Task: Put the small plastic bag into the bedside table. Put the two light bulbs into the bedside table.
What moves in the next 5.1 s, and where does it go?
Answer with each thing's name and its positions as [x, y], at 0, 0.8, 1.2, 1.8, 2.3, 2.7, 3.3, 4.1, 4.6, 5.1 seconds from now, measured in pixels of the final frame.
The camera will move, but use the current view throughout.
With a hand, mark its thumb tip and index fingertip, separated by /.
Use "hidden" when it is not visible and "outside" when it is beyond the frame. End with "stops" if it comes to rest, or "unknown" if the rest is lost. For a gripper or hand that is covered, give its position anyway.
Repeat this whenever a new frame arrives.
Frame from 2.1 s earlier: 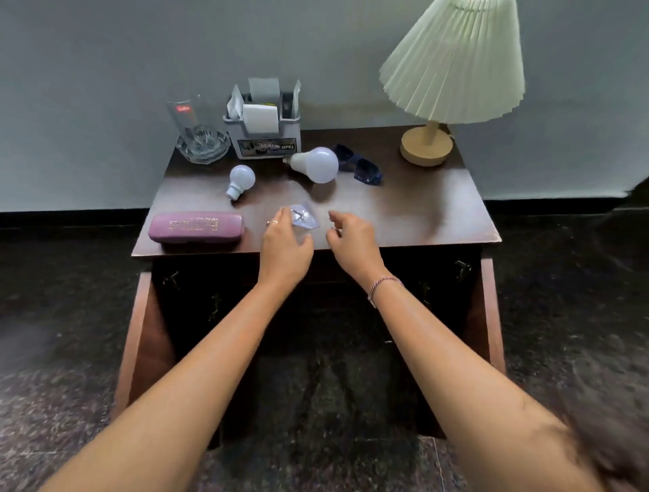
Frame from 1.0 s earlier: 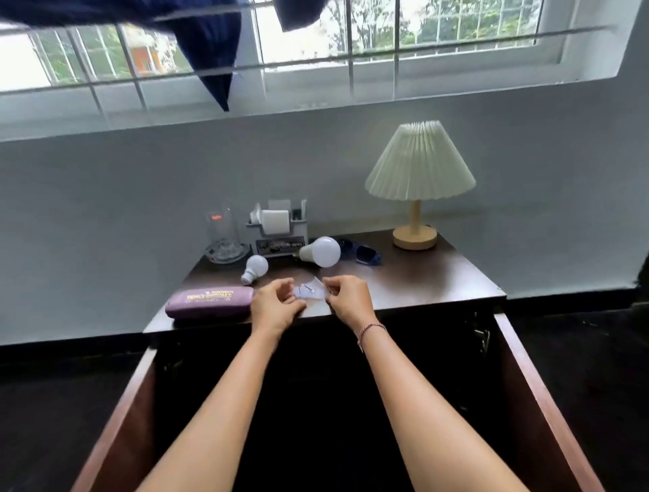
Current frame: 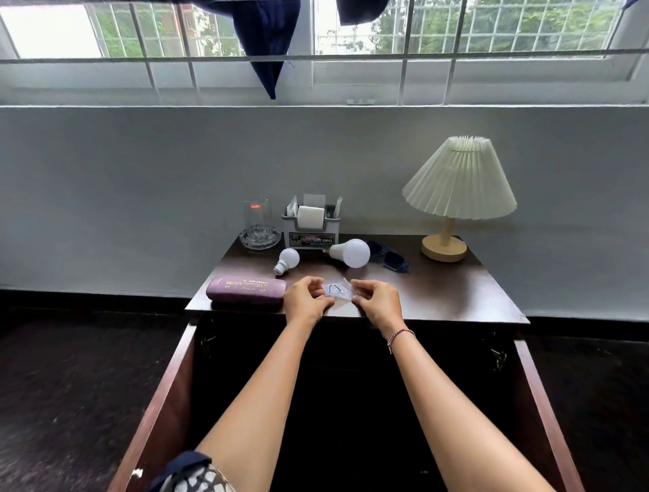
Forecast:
small clear plastic bag: [339, 290] [347, 315] [346, 364] [336, 358] [334, 350] stops
large white light bulb: [350, 253] [350, 253] [350, 253] [350, 253] [350, 253] [350, 253] [350, 253] [350, 251] [357, 254] [366, 279]
left hand: [334, 301]/[323, 284] [338, 316]/[324, 303] [340, 373]/[330, 349] [323, 364]/[322, 354] [319, 350]/[320, 343] [322, 351]/[324, 342] [330, 270]/[333, 266] [321, 262]/[326, 250] [322, 260]/[329, 249] [326, 291]/[323, 277]
right hand: [354, 301]/[355, 284] [359, 309]/[357, 299] [364, 364]/[364, 357] [349, 362]/[352, 359] [344, 351]/[346, 348] [349, 353]/[348, 350] [358, 284]/[360, 276] [360, 262]/[370, 243] [371, 266]/[378, 249] [374, 285]/[390, 269]

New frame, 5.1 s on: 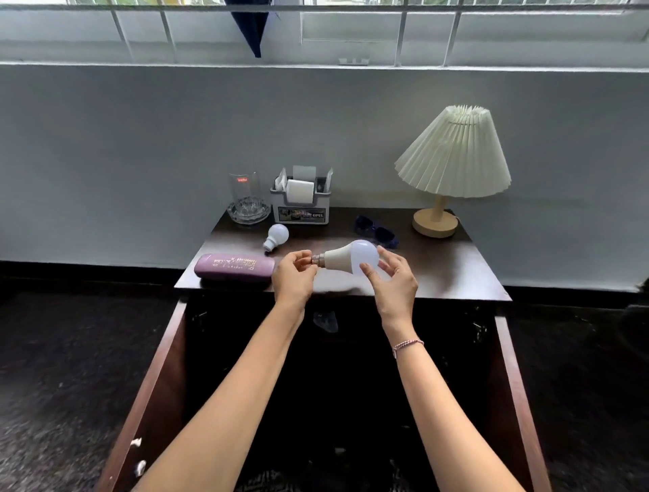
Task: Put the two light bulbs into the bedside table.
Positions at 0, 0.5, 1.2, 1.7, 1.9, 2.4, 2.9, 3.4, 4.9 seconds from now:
large white light bulb: [353, 258] [326, 306] [298, 327] [289, 311] [288, 306] [289, 306] [289, 306] [287, 324] [304, 305]
left hand: [314, 268]/[311, 255] [286, 313]/[285, 301] [265, 335]/[264, 324] [260, 325]/[258, 315] [262, 322]/[260, 311] [261, 329]/[257, 315] [269, 330]/[272, 319] [286, 341]/[282, 331] [280, 329]/[286, 320]
right hand: [361, 264]/[377, 247] [337, 312]/[351, 293] [306, 336]/[315, 320] [302, 318]/[307, 307] [301, 313]/[308, 314] [312, 323]/[311, 305] [308, 324]/[305, 308] [298, 347]/[292, 323] [318, 334]/[308, 316]

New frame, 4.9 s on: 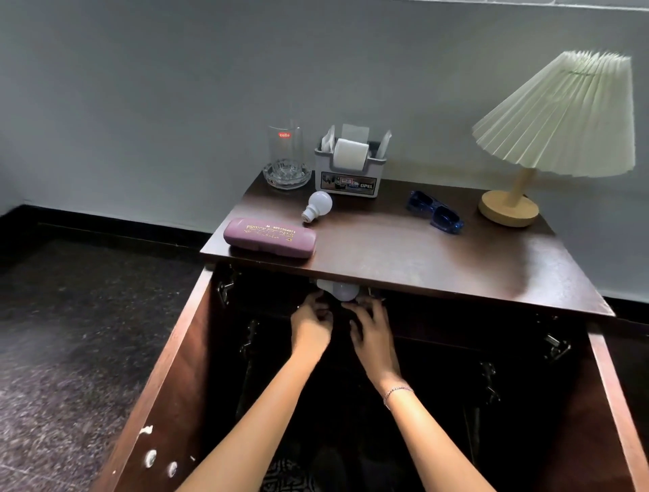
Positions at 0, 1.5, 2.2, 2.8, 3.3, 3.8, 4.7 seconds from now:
small white light bulb: [318, 205] [321, 205] [351, 206] [394, 246] [411, 300] [415, 320] [413, 310]
left hand: [312, 313]/[319, 303] [307, 198]/[304, 197] [342, 209]/[343, 198] [371, 254]/[367, 244] [386, 296]/[384, 288] [389, 319]/[389, 316] [397, 309]/[394, 305]
right hand: [355, 324]/[345, 302] [347, 214]/[334, 190] [360, 215]/[365, 198] [403, 252]/[413, 245] [423, 313]/[426, 295] [425, 328]/[432, 313] [421, 320]/[426, 310]

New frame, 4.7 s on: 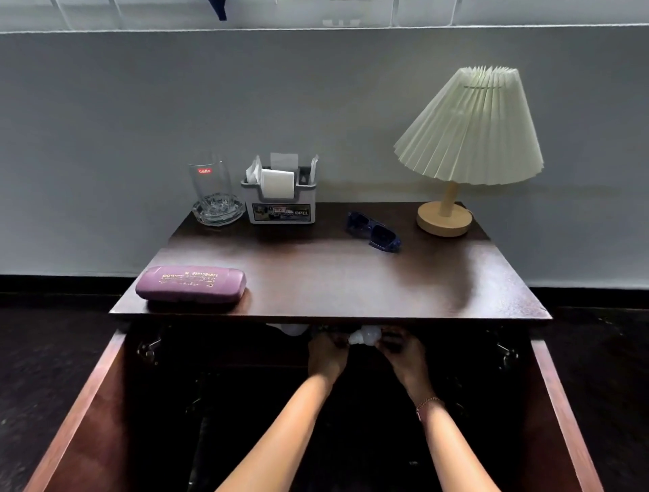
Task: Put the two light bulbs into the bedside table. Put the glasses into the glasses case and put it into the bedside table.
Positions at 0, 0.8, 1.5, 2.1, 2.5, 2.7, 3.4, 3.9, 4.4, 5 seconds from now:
purple glasses case: [191, 284] [191, 284] [191, 284] [198, 283] [228, 277] [273, 275] [304, 269] [313, 266] [321, 260] [318, 259]
left hand: [349, 338]/[348, 333] [328, 352]/[336, 347] [262, 346]/[270, 330] [176, 295]/[162, 263] [207, 293]/[188, 265] [265, 290]/[251, 263] [299, 283]/[282, 262] [298, 285]/[270, 251] [295, 286]/[271, 253] [293, 288]/[278, 248]
right hand: [376, 345]/[381, 333] [369, 358]/[383, 335] [310, 350]/[306, 333] [211, 299]/[218, 258] [244, 295]/[247, 264] [282, 290]/[287, 257] [322, 281]/[332, 259] [326, 265]/[338, 253] [363, 242]/[369, 250] [382, 254]/[370, 227]

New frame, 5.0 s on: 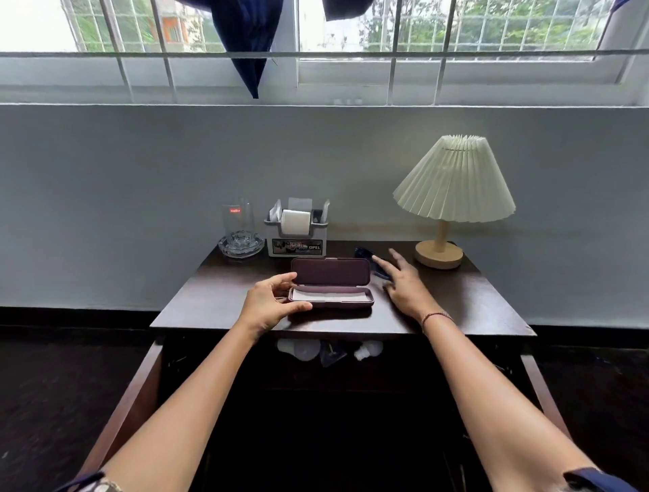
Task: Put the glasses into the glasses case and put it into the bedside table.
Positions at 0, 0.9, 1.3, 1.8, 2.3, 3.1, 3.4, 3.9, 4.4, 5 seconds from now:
blue-framed glasses: [373, 261] [386, 274] [393, 271] [390, 277] [384, 278] [353, 264] [344, 273] [328, 285] [324, 290] [321, 293]
right hand: [386, 282]/[375, 259] [378, 289]/[381, 283] [402, 276]/[399, 270] [426, 269]/[427, 273] [396, 284]/[396, 276] [381, 279]/[382, 272] [372, 285]/[373, 279] [361, 287]/[361, 277] [356, 291]/[355, 278] [343, 299]/[347, 277]

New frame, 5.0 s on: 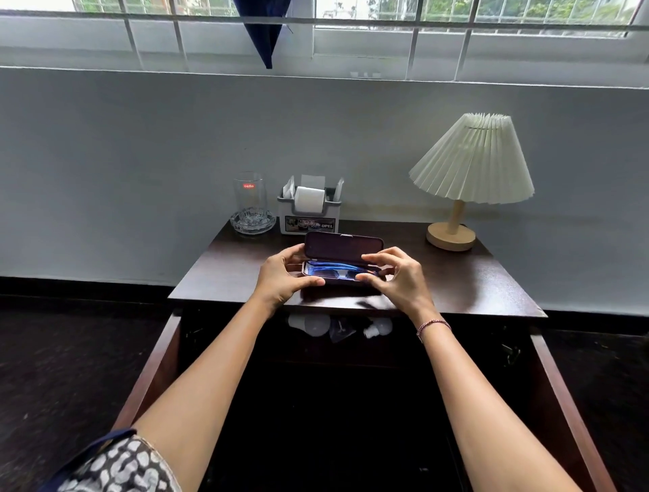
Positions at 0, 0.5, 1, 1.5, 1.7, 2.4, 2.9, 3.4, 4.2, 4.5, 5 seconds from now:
purple glasses case: [343, 260] [343, 260] [345, 260] [344, 264] [345, 264] [344, 265] [344, 265] [344, 264] [350, 284] [346, 311] [345, 348]
left hand: [325, 284]/[307, 246] [325, 284]/[307, 247] [326, 276]/[308, 250] [327, 271]/[319, 249] [326, 271]/[319, 250] [325, 271]/[320, 252] [324, 270]/[319, 255] [322, 266]/[317, 253] [326, 288]/[321, 264] [322, 323]/[314, 295] [320, 363]/[308, 337]
right hand: [358, 277]/[362, 256] [351, 291]/[372, 230] [356, 287]/[374, 233] [358, 283]/[360, 255] [359, 282]/[361, 253] [360, 282]/[364, 253] [360, 282]/[363, 255] [358, 278]/[362, 253] [367, 298]/[374, 282] [367, 328]/[376, 308] [364, 360]/[371, 338]

